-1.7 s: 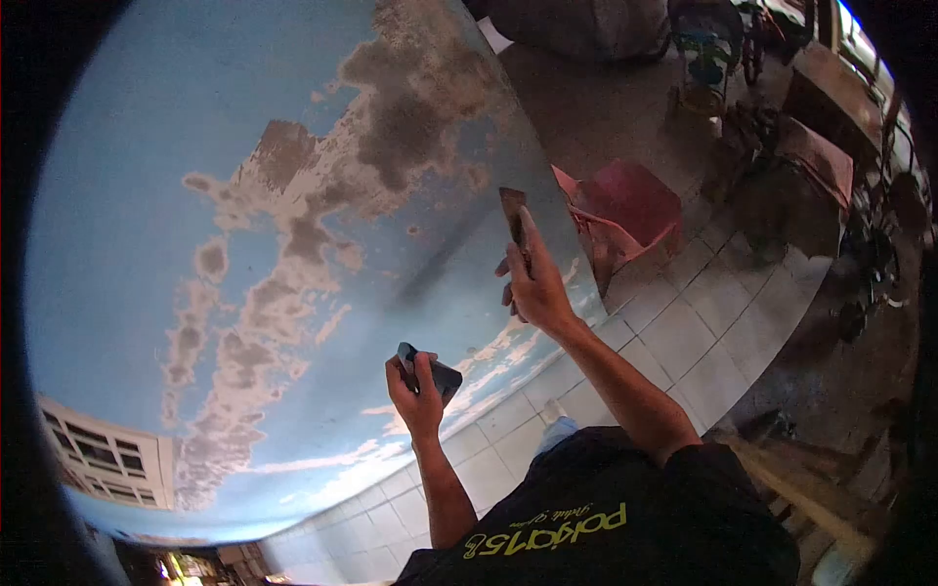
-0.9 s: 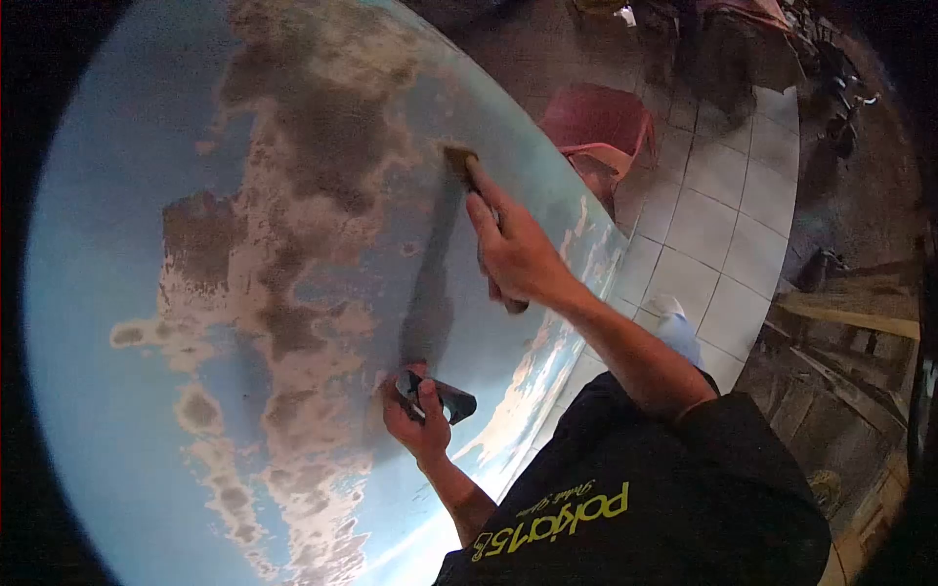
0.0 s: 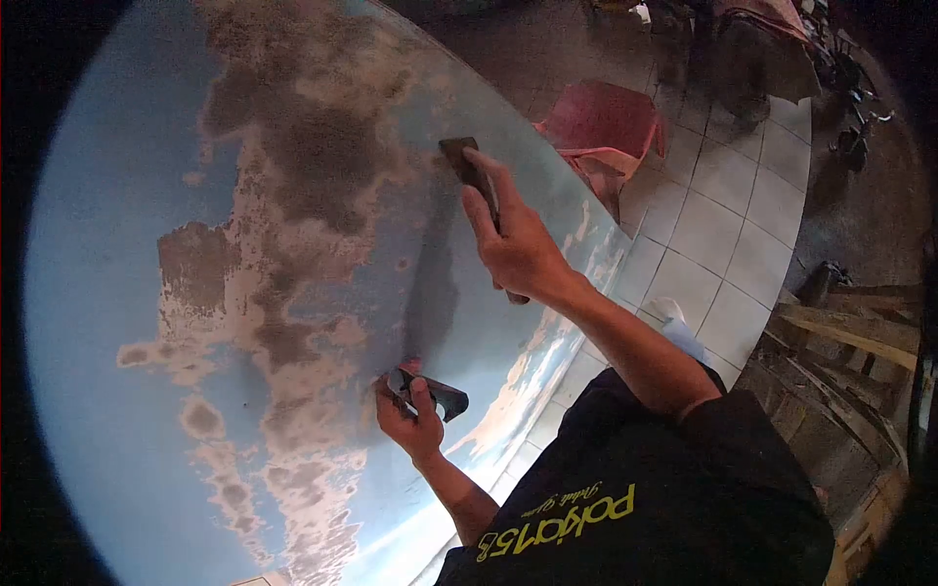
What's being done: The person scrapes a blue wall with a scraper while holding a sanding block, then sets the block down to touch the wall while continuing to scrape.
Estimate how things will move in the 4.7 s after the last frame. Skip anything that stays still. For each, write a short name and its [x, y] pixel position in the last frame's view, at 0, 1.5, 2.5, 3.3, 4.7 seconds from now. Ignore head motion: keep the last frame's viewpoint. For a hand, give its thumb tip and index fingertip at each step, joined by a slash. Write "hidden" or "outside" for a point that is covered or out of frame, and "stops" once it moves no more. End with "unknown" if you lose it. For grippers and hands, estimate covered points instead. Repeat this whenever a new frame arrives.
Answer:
metal scraper with wooden handle: [485, 205] [482, 175] [477, 185] [462, 170] [455, 198]
dark tapered sanding block: [431, 394] [433, 375] stops
left hand: [414, 379]/[404, 372] [417, 358]/[409, 355] stops
right hand: [467, 202]/[472, 169] [480, 202]/[462, 155] [474, 203]/[459, 157] [456, 195]/[441, 144] [449, 223]/[434, 167]

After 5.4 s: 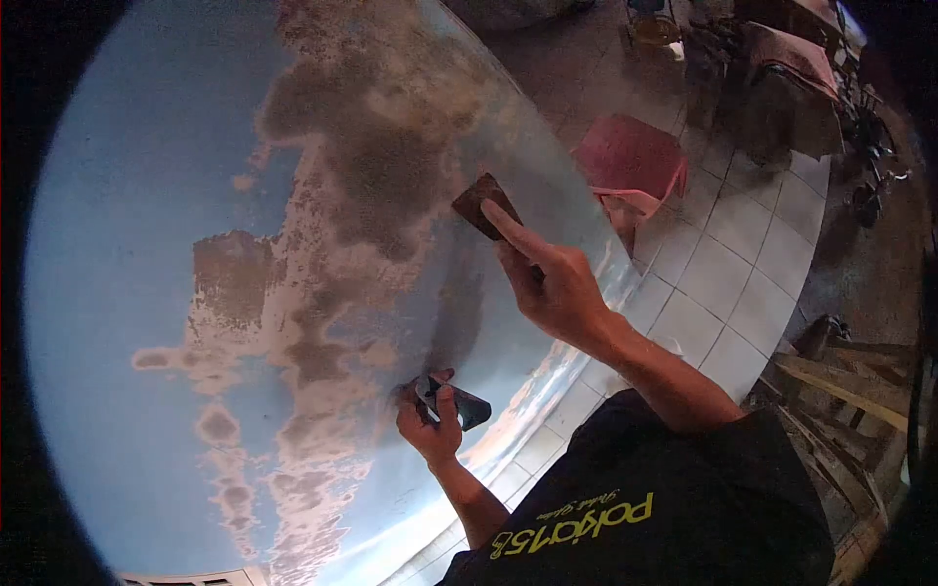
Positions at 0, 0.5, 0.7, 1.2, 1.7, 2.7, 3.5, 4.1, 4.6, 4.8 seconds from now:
metal scraper with wooden handle: [509, 234] [498, 206] [506, 232] [500, 208] [489, 237] [479, 258] [483, 227] [459, 262] [463, 270] [480, 242]
dark tapered sanding block: [454, 403] [452, 405] [452, 405] [453, 407] [454, 413] stops
left hand: [441, 385]/[434, 379] [442, 386]/[434, 380] [444, 384]/[435, 380] [439, 388]/[427, 382] [443, 396]/[433, 383] [445, 407]/[437, 394] stops
right hand: [499, 260]/[493, 204] [489, 230]/[479, 174] [498, 246]/[490, 189] [493, 230]/[490, 168] [475, 229]/[479, 174] [465, 219]/[471, 175] [464, 203]/[470, 170] [448, 222]/[454, 180] [465, 188]/[475, 150] [472, 213]/[482, 174]

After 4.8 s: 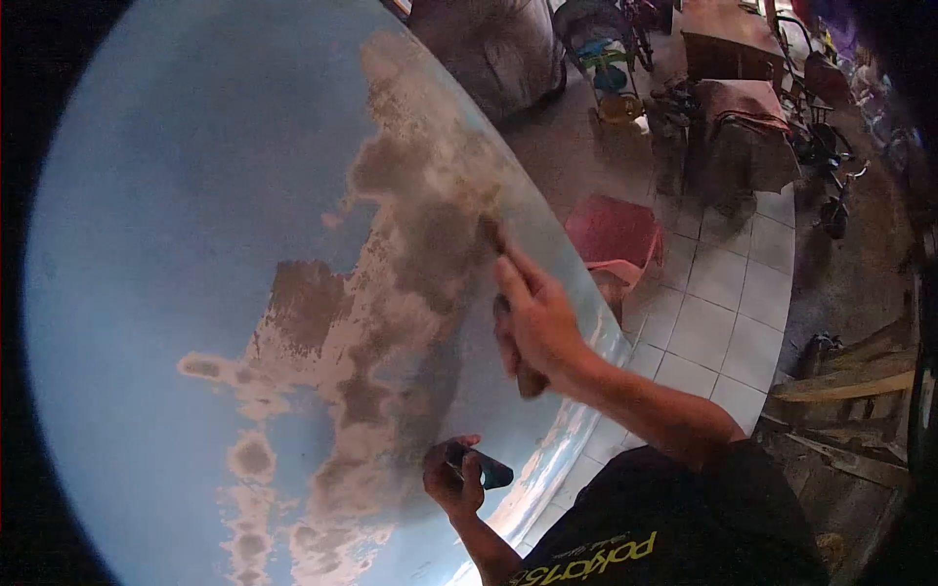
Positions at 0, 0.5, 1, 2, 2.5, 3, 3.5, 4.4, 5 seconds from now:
metal scraper with wooden handle: [506, 293] [504, 303] [506, 306] [511, 306] [513, 307] [521, 301] [529, 266] [535, 252] [536, 239]
dark tapered sanding block: [479, 466] [480, 465] [480, 464] [481, 462] [481, 462] [481, 462] [482, 460] [483, 458] [487, 447]
right hand: [503, 266]/[502, 241] [504, 267]/[500, 245] [503, 269]/[501, 243] [509, 275]/[510, 270] [510, 278]/[509, 276] [508, 286]/[516, 264] [513, 280]/[511, 242] [525, 263]/[519, 226] [527, 254]/[521, 215]

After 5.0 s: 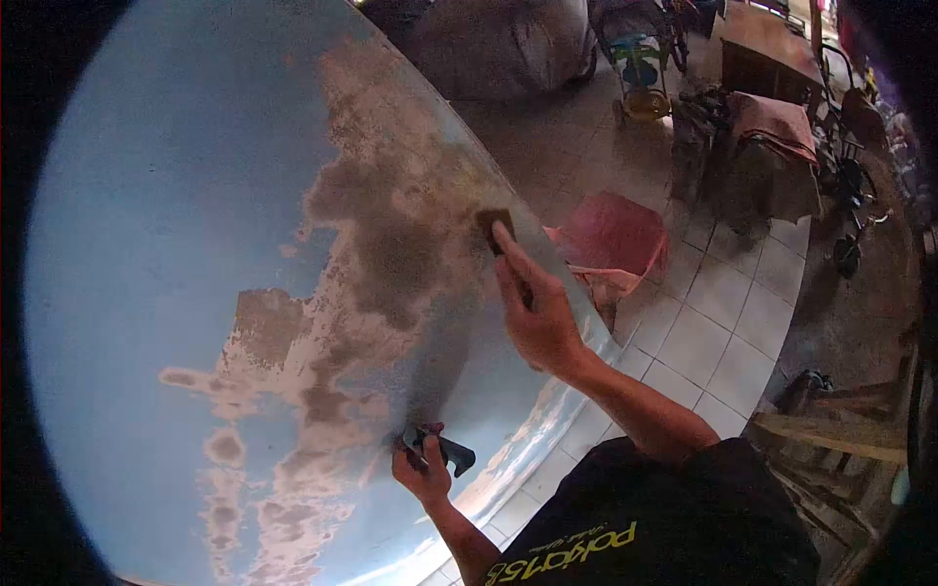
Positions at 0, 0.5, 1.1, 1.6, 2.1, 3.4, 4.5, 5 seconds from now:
metal scraper with wooden handle: [513, 261] [510, 255] [517, 238] [515, 241] [522, 268] [535, 252] [531, 263] [528, 250]
dark tapered sanding block: [444, 450] [447, 432] [444, 434] [421, 462] [443, 488] [648, 241] [590, 246] [590, 246]
left hand: [428, 435]/[419, 429] [427, 429]/[428, 432] [425, 427]/[425, 430] [414, 447]/[411, 449] [442, 465]/[444, 466] [628, 245]/[633, 256] [427, 387]/[401, 384] [438, 353]/[401, 352]
right hand: [499, 277]/[501, 233] [504, 276]/[494, 233] [507, 256]/[495, 216] [507, 253]/[495, 215] [511, 277]/[502, 242] [550, 287]/[513, 238] [524, 272]/[514, 231] [526, 262]/[517, 223]

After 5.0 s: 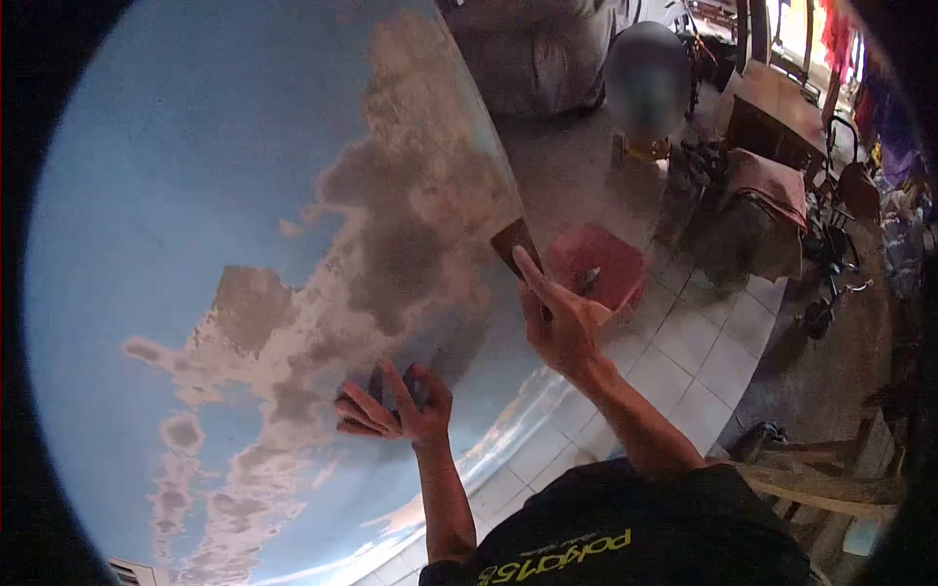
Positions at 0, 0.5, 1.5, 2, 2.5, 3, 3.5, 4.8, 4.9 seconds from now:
metal scraper with wooden handle: [528, 272] [537, 261] [537, 217] [543, 215] [535, 200] [535, 188] [534, 172] [530, 196] [532, 198]
right hand: [522, 285]/[522, 243] [528, 272]/[523, 229] [533, 238]/[531, 188] [537, 242]/[537, 197] [527, 224]/[518, 172] [521, 210]/[513, 152] [523, 202]/[512, 141] [524, 220]/[508, 168] [526, 228]/[513, 177]

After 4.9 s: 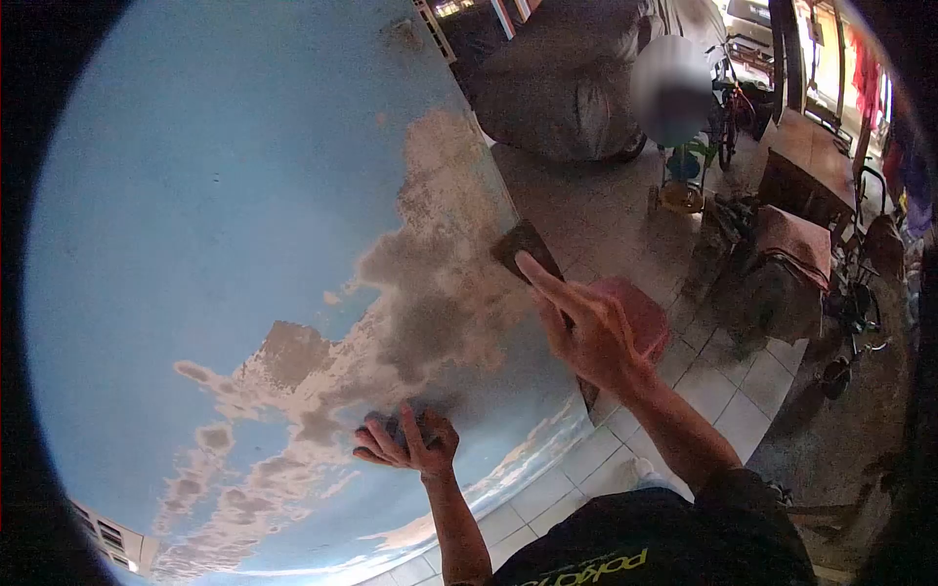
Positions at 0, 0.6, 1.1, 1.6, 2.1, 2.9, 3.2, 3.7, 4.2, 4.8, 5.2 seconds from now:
metal scraper with wooden handle: [545, 281] [515, 317] [488, 338] [479, 319] [493, 299] [580, 241] [576, 227] [564, 228] [540, 225] [557, 336] [553, 342]
left hand: [426, 412]/[400, 400] [425, 412]/[397, 401] [415, 456]/[394, 434] [374, 446]/[370, 424] [374, 449]/[369, 427] [366, 441]/[361, 419] [367, 439]/[357, 419] [372, 437]/[360, 415] [370, 436]/[360, 414] [372, 429]/[362, 411] [380, 428]/[365, 409]
right hand: [538, 306]/[530, 261] [501, 307]/[522, 243] [485, 304]/[504, 255] [488, 277]/[505, 242] [503, 265]/[507, 232] [568, 247]/[588, 238] [561, 235]/[580, 215] [550, 239]/[566, 217] [532, 238]/[548, 219] [544, 367]/[543, 319] [540, 358]/[545, 320]

